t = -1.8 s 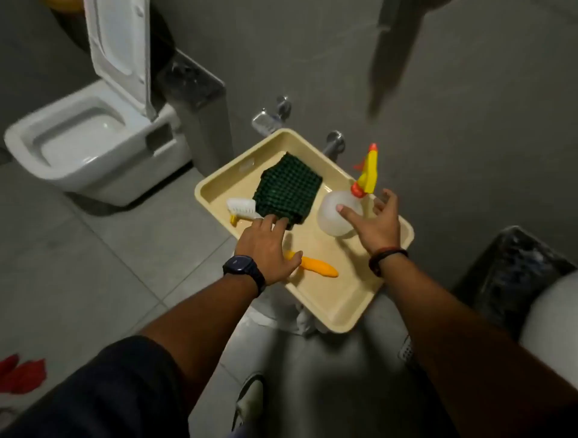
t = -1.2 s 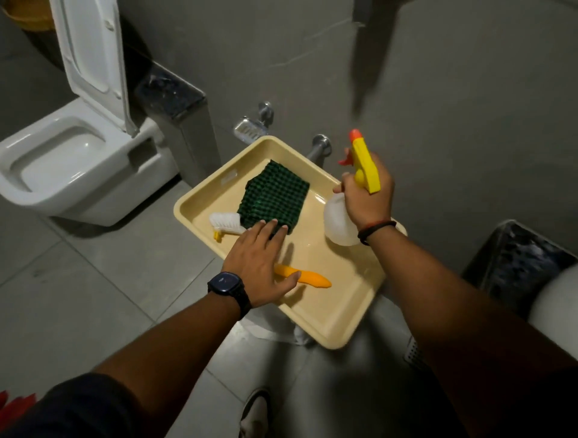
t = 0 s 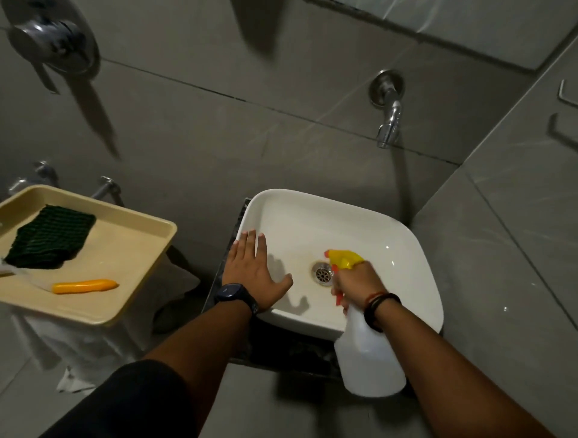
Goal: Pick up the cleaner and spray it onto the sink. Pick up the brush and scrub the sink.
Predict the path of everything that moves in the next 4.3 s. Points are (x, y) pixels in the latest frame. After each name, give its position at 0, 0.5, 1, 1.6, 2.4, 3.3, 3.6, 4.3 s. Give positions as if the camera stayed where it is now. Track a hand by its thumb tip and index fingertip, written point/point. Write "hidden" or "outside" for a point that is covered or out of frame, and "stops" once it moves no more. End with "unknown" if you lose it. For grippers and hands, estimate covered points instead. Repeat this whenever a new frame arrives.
white spray bottle with yellow trigger head: (364, 337) (373, 339) (408, 347) (394, 340) (386, 330) (98, 226) (98, 230) (102, 231)
white scrub brush with orange handle: (49, 288) (49, 288) (49, 288) (49, 288) (49, 288) (49, 288) (49, 288) (53, 273)
left hand: (290, 271)/(260, 229) (289, 272)/(262, 230) (289, 273)/(263, 231) (289, 273)/(265, 233) (288, 273)/(264, 232) (13, 276)/outside (15, 274)/outside (14, 277)/outside
right hand: (340, 278)/(321, 256) (345, 282)/(323, 261) (388, 283)/(377, 276) (372, 279)/(358, 266) (368, 268)/(356, 253) (83, 196)/(95, 180) (78, 205)/(99, 193) (62, 276)/(71, 276)

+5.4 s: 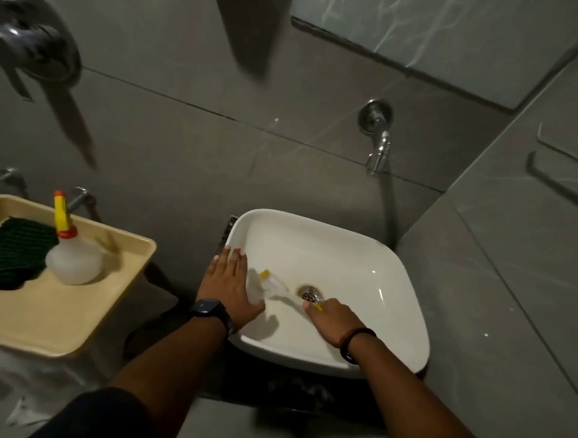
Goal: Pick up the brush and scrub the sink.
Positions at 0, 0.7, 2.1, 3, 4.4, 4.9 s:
white scrub brush with orange handle: (305, 305) (328, 350) (339, 304) (289, 292) (328, 293) (335, 343)
right hand: (305, 300)/(314, 312) (329, 336)/(343, 363) (331, 295)/(346, 308) (293, 287)/(298, 305) (323, 284)/(338, 295) (333, 334)/(350, 344)

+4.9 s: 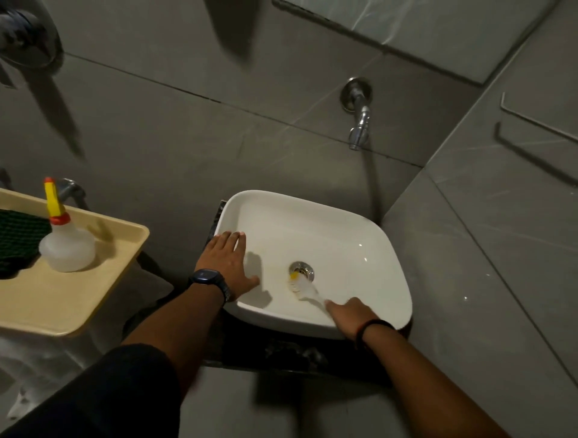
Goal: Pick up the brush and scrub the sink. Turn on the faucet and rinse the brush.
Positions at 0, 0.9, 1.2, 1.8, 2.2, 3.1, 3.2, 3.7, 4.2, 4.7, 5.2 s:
white scrub brush with orange handle: (326, 307) (388, 222) (381, 221) (387, 216) (389, 212) (391, 203) (389, 204) (386, 217) (382, 216) (391, 214) (390, 214)
left hand: (259, 274)/(243, 229) (352, 126)/(361, 141) (353, 127)/(369, 140) (371, 125)/(367, 96) (372, 127)/(367, 97) (370, 128)/(366, 98) (371, 128)/(365, 97) (370, 129)/(365, 98) (367, 139)/(363, 94) stops
right hand: (323, 298)/(340, 308) (388, 217)/(397, 244) (382, 219)/(388, 241) (387, 210)/(402, 238) (389, 207)/(404, 234) (390, 201)/(403, 229) (390, 199)/(401, 224) (384, 213)/(402, 235) (380, 210)/(393, 237) (393, 209)/(402, 238) (390, 209)/(402, 236)

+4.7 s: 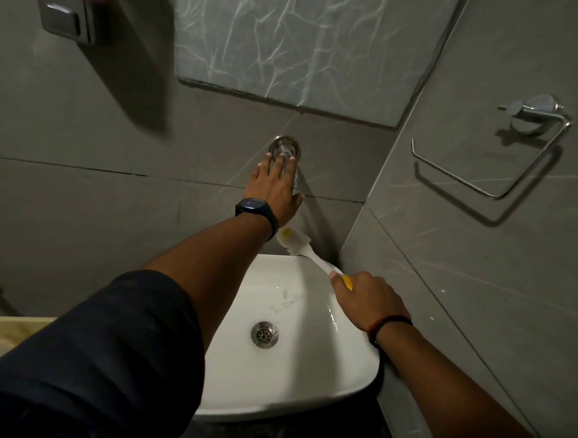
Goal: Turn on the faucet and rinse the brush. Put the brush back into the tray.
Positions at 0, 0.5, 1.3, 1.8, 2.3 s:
white scrub brush with orange handle: (335, 272) (335, 270) (339, 278) (182, 310) outside
left hand: (303, 191)/(291, 151) (302, 192)/(290, 153) (305, 209)/(285, 162) (64, 309)/(24, 284) outside
right hand: (336, 268)/(350, 295) (334, 266)/(350, 291) (336, 276)/(351, 306) (182, 306)/(189, 346) outside

